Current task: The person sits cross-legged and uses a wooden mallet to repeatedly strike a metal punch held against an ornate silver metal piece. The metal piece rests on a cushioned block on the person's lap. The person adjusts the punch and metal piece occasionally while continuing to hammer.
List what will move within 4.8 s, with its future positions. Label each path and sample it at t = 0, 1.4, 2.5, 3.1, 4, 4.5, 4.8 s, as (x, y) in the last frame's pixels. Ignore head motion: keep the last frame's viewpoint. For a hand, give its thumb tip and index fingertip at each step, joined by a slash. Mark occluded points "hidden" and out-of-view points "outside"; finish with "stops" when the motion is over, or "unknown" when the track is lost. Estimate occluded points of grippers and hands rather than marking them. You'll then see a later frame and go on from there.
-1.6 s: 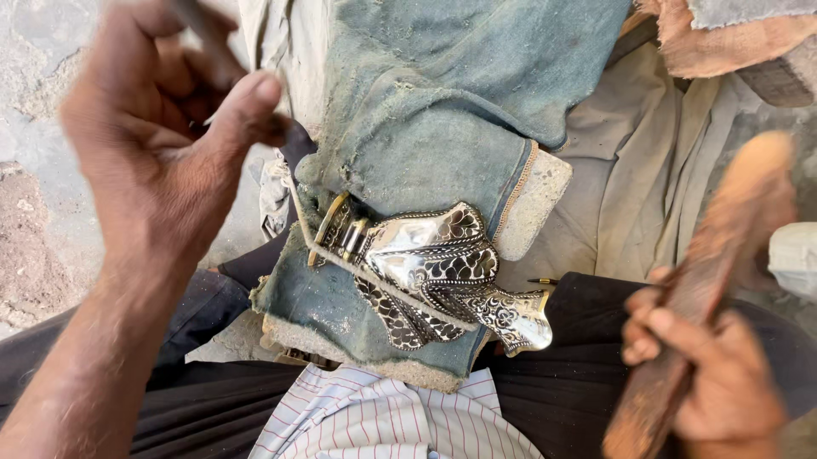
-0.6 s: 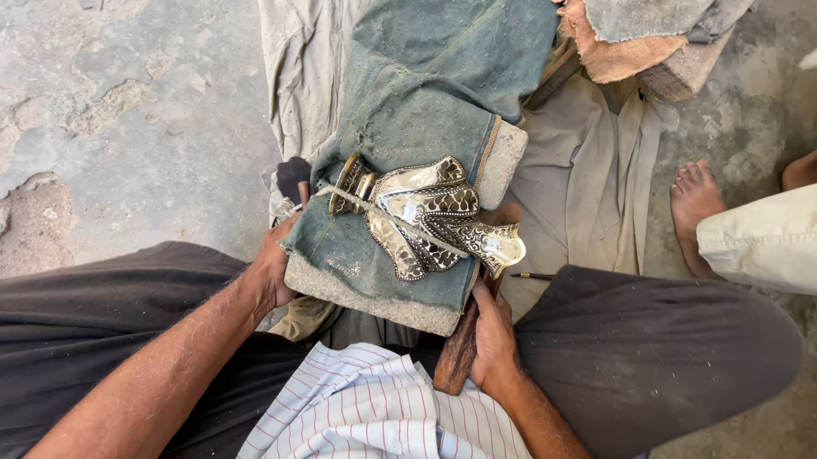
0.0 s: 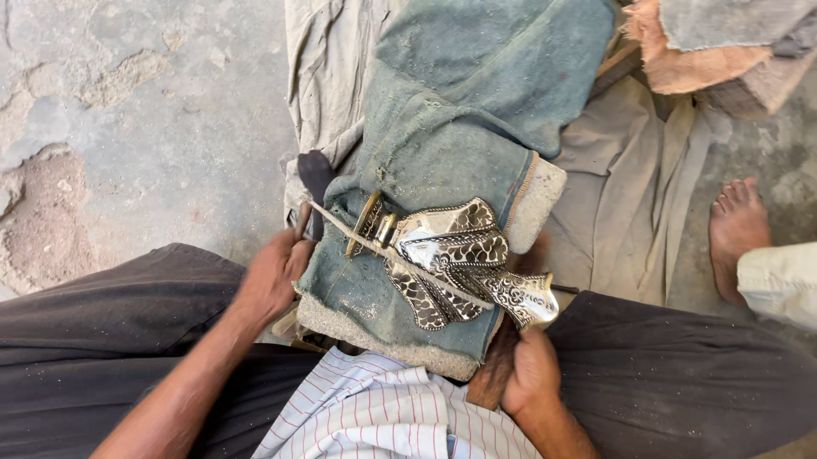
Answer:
flat wooden mallet stick: (504, 344) (561, 354) (533, 444) (581, 428) (578, 416) (576, 410) (633, 344)
copper-colored metal punch: (303, 221) (505, 276) (502, 327) (507, 317) (524, 304) (538, 288) (416, 129)
ornate engraved metal vase: (449, 264) (413, 282) stops
left hand: (307, 243)/(311, 249) (473, 281)/(512, 263) (486, 306)/(509, 323) (483, 291)/(500, 302) (474, 299)/(523, 296) (530, 295)/(584, 295) (405, 200)/(408, 164)
right hand: (521, 309)/(505, 292) (486, 399)/(513, 362) outside outside outside outside/(542, 456) (547, 399)/(568, 376)

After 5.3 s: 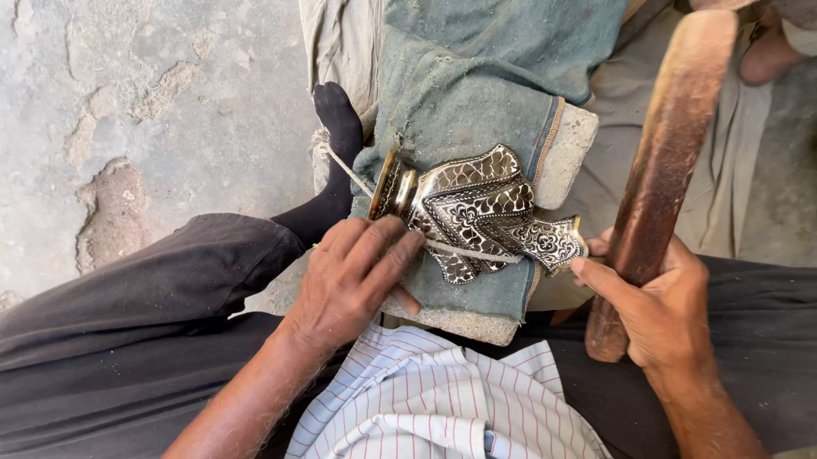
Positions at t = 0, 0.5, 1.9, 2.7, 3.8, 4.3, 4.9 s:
flat wooden mallet stick: (660, 185) (674, 132) outside outside outside outside outside
copper-colored metal punch: (402, 297) (373, 252) (578, 153) (604, 162) (525, 109) (542, 114) (541, 91)
ornate engraved metal vase: (470, 214) (473, 196) (518, 224) stops
left hand: (419, 298)/(415, 230) (394, 234)/(370, 188) (548, 213)/(567, 153) (565, 213)/(608, 135) (525, 171)/(512, 126) (546, 177)/(539, 107) (547, 155)/(542, 96)
right hand: (576, 258)/(597, 229) (578, 229)/(602, 211) (731, 261)/(767, 237) (762, 228)/outside outside outside outside

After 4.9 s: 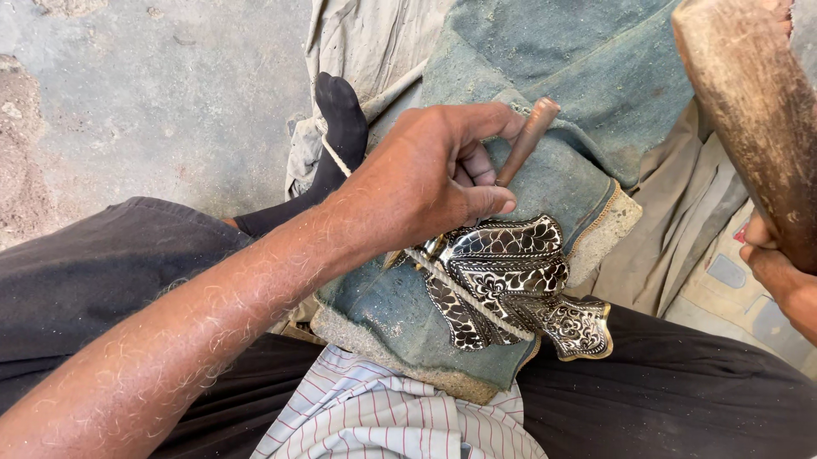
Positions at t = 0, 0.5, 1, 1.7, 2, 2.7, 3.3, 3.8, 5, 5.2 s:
flat wooden mallet stick: (760, 128) (795, 98) (726, 166) outside (808, 87) outside (734, 149) (772, 336) (674, 178) (673, 177)
copper-colored metal punch: (525, 144) (540, 151) (552, 160) (549, 153) (540, 153) (549, 158) (552, 142) (554, 163) (544, 176) (546, 175)
left hand: (512, 203)/(524, 148) (526, 209)/(528, 161) (532, 220)/(552, 149) (527, 213)/(548, 144) (525, 209)/(544, 144) (525, 218)/(548, 146) (534, 211)/(567, 135) (535, 222)/(544, 163) (513, 228)/(528, 180) (518, 225)/(532, 185)
right hand: (738, 242)/(742, 250) (766, 225)/(763, 164) (741, 233)/(753, 178) (772, 195)/(786, 204) (772, 205)/(779, 191) (757, 225)/(762, 211) (740, 245)/(769, 200) (745, 284)/(783, 273) (682, 227)/(695, 212) (685, 229)/(697, 215)

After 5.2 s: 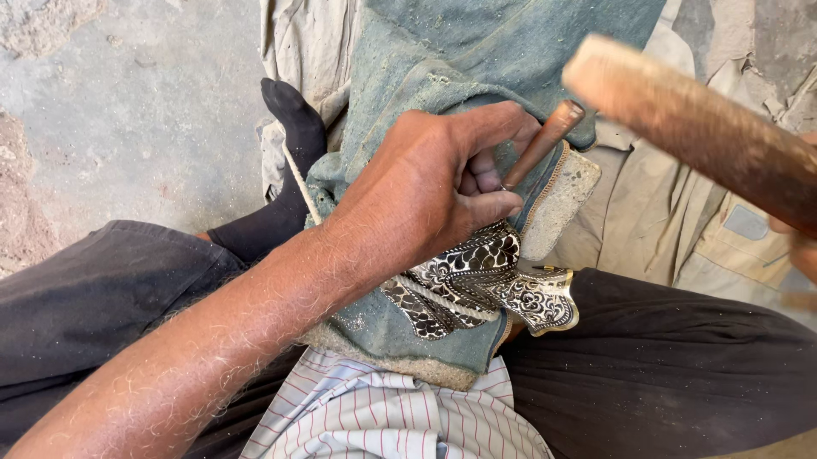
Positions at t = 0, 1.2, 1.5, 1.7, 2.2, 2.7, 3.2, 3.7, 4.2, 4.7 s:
flat wooden mallet stick: (705, 131) (798, 88) (751, 87) (709, 128) (746, 101) (781, 100) (759, 97) (689, 120) (705, 102) (681, 116)
copper-colored metal punch: (541, 147) (550, 146) (550, 148) (550, 147) (558, 149) (559, 153) (564, 156) (563, 155) (561, 156) (549, 161)
left hand: (518, 203)/(527, 159) (523, 209)/(538, 148) (526, 205)/(547, 142) (522, 207)/(539, 146) (529, 210)/(556, 142) (523, 215)/(553, 154) (537, 219)/(569, 139) (531, 218)/(556, 148) (532, 221)/(559, 150) (526, 205)/(555, 149)
right hand: (725, 187)/(737, 170) (741, 187)/(746, 176) (738, 188)/(741, 178) (744, 191)/(747, 184) (741, 209)/(735, 204) (728, 191)/(737, 180) (754, 204)/(749, 152) (739, 201)/(751, 149) (736, 205)/(746, 173) (728, 199)/(752, 172)

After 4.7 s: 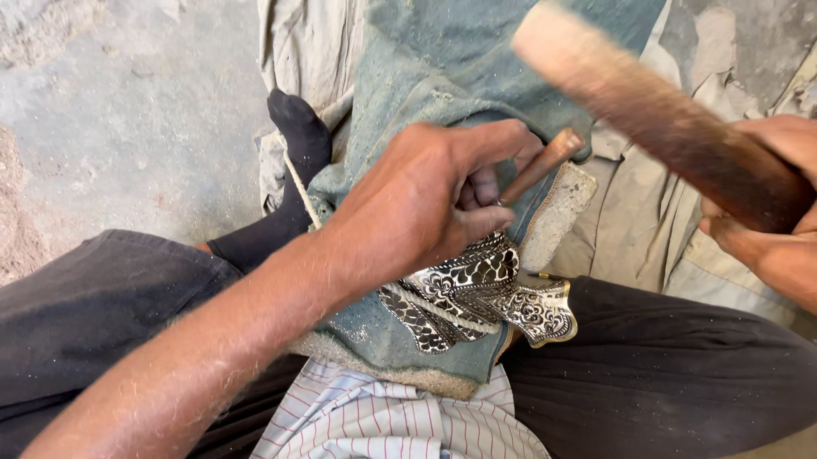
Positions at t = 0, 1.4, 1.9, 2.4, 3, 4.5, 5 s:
flat wooden mallet stick: (666, 121) (806, 24) (759, 64) (783, 70) hidden outside (812, 52)
copper-colored metal punch: (540, 167) (540, 133) (548, 134) (561, 136) (563, 101) (547, 139) (556, 139)
left hand: (519, 210)/(546, 155) (530, 197)/(535, 125) (535, 196)/(546, 122) (539, 202)/(560, 121) (542, 179)/(551, 110) (530, 207)/(542, 142) (531, 203)/(547, 133)
right hand: (713, 201)/(735, 174) (785, 164)/(798, 170) (778, 166)/(794, 174) (772, 199)/(788, 210) (765, 215)/(782, 231) (758, 199)/(745, 173) (757, 209)/(742, 189)

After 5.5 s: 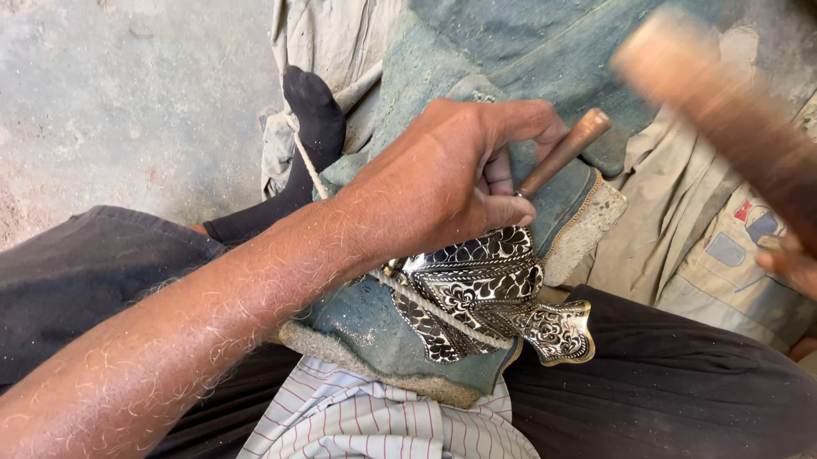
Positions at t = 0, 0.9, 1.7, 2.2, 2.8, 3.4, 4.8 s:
flat wooden mallet stick: (734, 128) (752, 169) (750, 315) (736, 308) (721, 299) (738, 171) (671, 188)
copper-colored metal punch: (560, 154) (572, 159) (567, 132) (520, 119) (547, 161) (542, 170) (548, 170)
left hand: (535, 213)/(560, 144) (543, 219)/(574, 157) (539, 195)/(550, 143) (508, 184)/(497, 129) (515, 212)/(520, 171) (509, 218)/(536, 164) (514, 223)/(534, 174)
right hand: (711, 214)/(693, 199) (737, 254)/(750, 263) (727, 270)/(738, 266) (700, 263)/(715, 258) (685, 266)/(704, 260) (681, 270)/(698, 275) (694, 263)/(697, 227)

